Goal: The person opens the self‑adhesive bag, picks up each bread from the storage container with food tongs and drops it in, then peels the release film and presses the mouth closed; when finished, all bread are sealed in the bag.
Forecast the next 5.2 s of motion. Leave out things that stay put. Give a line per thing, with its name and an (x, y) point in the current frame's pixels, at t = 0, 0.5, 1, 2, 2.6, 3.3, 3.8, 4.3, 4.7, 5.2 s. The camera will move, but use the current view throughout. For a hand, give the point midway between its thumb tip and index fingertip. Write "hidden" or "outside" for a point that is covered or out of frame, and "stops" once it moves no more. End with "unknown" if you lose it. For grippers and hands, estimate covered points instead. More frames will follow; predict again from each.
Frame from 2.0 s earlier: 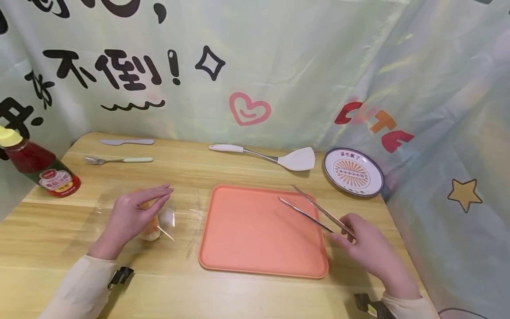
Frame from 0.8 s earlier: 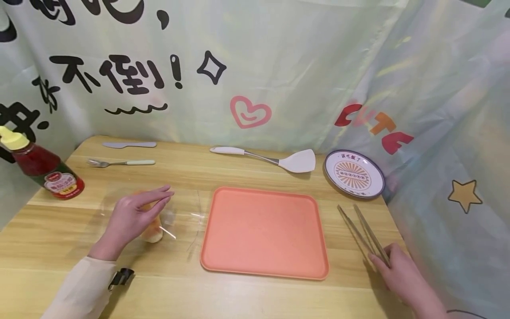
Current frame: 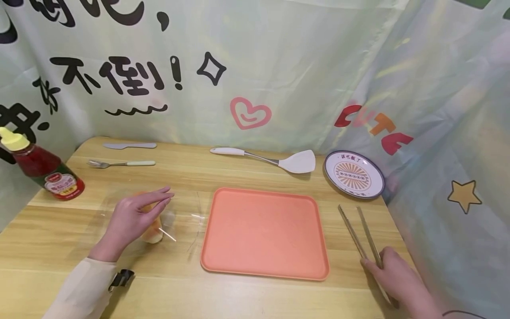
clear plastic bag with bread: (157, 226) (157, 227) (156, 226) (156, 227) (156, 228) (156, 228) (161, 225) (165, 220) (188, 210) (215, 205)
left hand: (172, 201) (172, 201) (172, 200) (171, 200) (171, 199) (169, 199) (165, 193) (153, 185) (164, 184) (183, 182)
right hand: (375, 262) (382, 251) (333, 227) (192, 263) (166, 266) (168, 252) (181, 236) (188, 223) (210, 201) (244, 185)

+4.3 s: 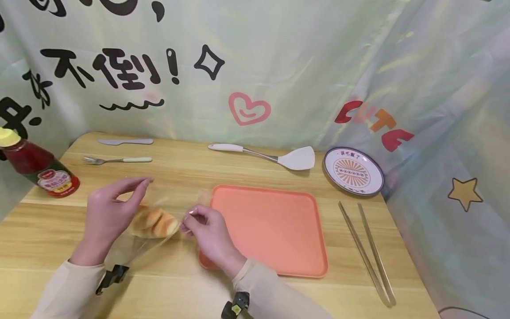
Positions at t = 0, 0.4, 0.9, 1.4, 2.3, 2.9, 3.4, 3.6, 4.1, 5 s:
clear plastic bag with bread: (163, 218) (186, 208) (213, 203) (245, 198) (248, 189) (258, 195) (263, 198) (266, 200) (268, 204) (257, 201)
left hand: (150, 183) (161, 181) (180, 179) (203, 186) (201, 176) (212, 166) (219, 170) (224, 174) (227, 173) (242, 176)
right hand: (186, 221) (208, 199) (243, 183) (271, 180) (305, 176) (322, 172) (330, 175) (333, 177) (334, 183) (341, 172)

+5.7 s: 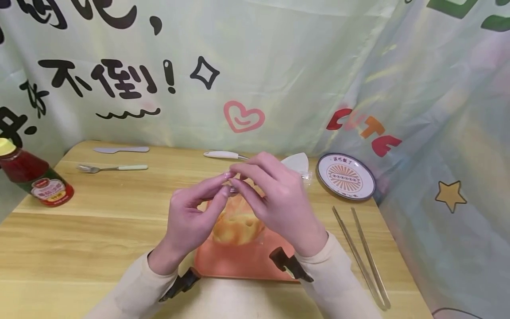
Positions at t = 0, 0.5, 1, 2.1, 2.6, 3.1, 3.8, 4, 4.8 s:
thin translucent release film strip: hidden hidden hidden (287, 155) (308, 153) (320, 153) (339, 153) (343, 152) (351, 167)
left hand: (233, 185) (234, 186) (234, 184) (218, 179) (217, 178) (213, 176) (205, 175) (203, 174) (208, 170)
right hand: (234, 177) (234, 178) (244, 172) (310, 145) (338, 139) (362, 137) (391, 138) (398, 140) (393, 149)

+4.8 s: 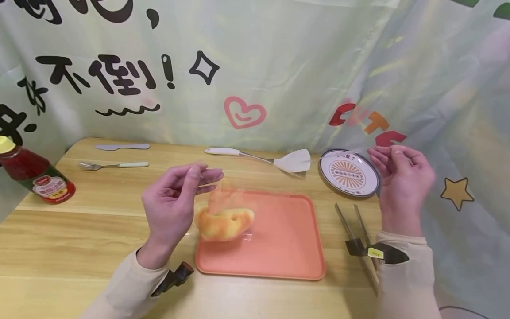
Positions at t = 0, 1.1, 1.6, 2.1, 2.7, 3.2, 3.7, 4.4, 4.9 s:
clear plastic bag with bread: (234, 206) (231, 206) (233, 207) (233, 207) (233, 208) (233, 209) (240, 209) (252, 213) (256, 218)
thin translucent release film strip: (354, 164) (330, 227) (330, 228) (330, 228) (331, 237) stops
left hand: (207, 169) (203, 170) (206, 171) (207, 173) (207, 172) (204, 173) (198, 170) (207, 178) (213, 182)
right hand: (399, 145) (341, 196) (329, 198) (329, 190) (307, 188) (290, 203) (300, 195) (312, 190) (317, 187)

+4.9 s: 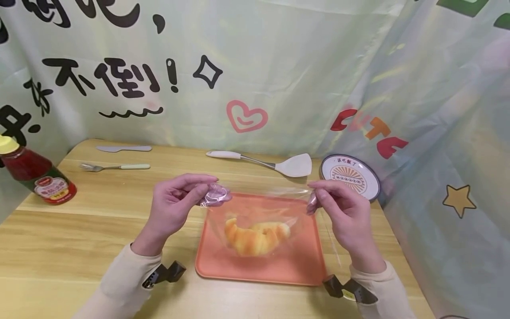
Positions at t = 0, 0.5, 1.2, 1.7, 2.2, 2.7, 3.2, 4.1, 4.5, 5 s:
clear plastic bag with bread: (257, 222) (257, 224) (255, 222) (258, 219) (257, 220) (254, 223) (243, 226) (235, 228) stops
left hand: (215, 185) (210, 190) (215, 187) (219, 185) (218, 191) (219, 195) (230, 199) (233, 203) (228, 201) (219, 197)
right hand: (319, 191) (318, 196) (323, 200) (317, 195) (321, 199) (321, 202) (302, 202) (241, 203) (258, 202) (280, 200)

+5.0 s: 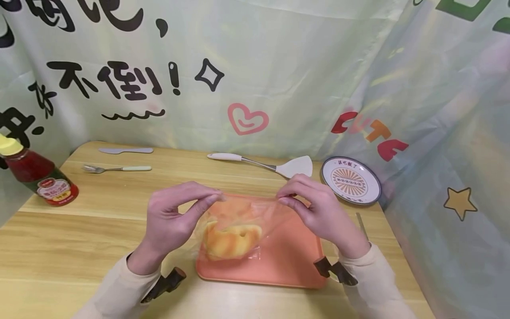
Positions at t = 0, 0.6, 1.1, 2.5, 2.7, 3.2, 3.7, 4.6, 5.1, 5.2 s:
clear plastic bag with bread: (240, 228) (241, 227) (243, 226) (252, 219) (251, 218) (219, 230) (154, 244) (157, 225) stops
left hand: (221, 200) (218, 197) (213, 193) (206, 185) (202, 185) (157, 180) (107, 186) (139, 172) (143, 179) (145, 175)
right hand: (281, 202) (289, 204) (296, 203) (311, 196) (310, 196) (277, 198) (202, 211) (205, 183) stops

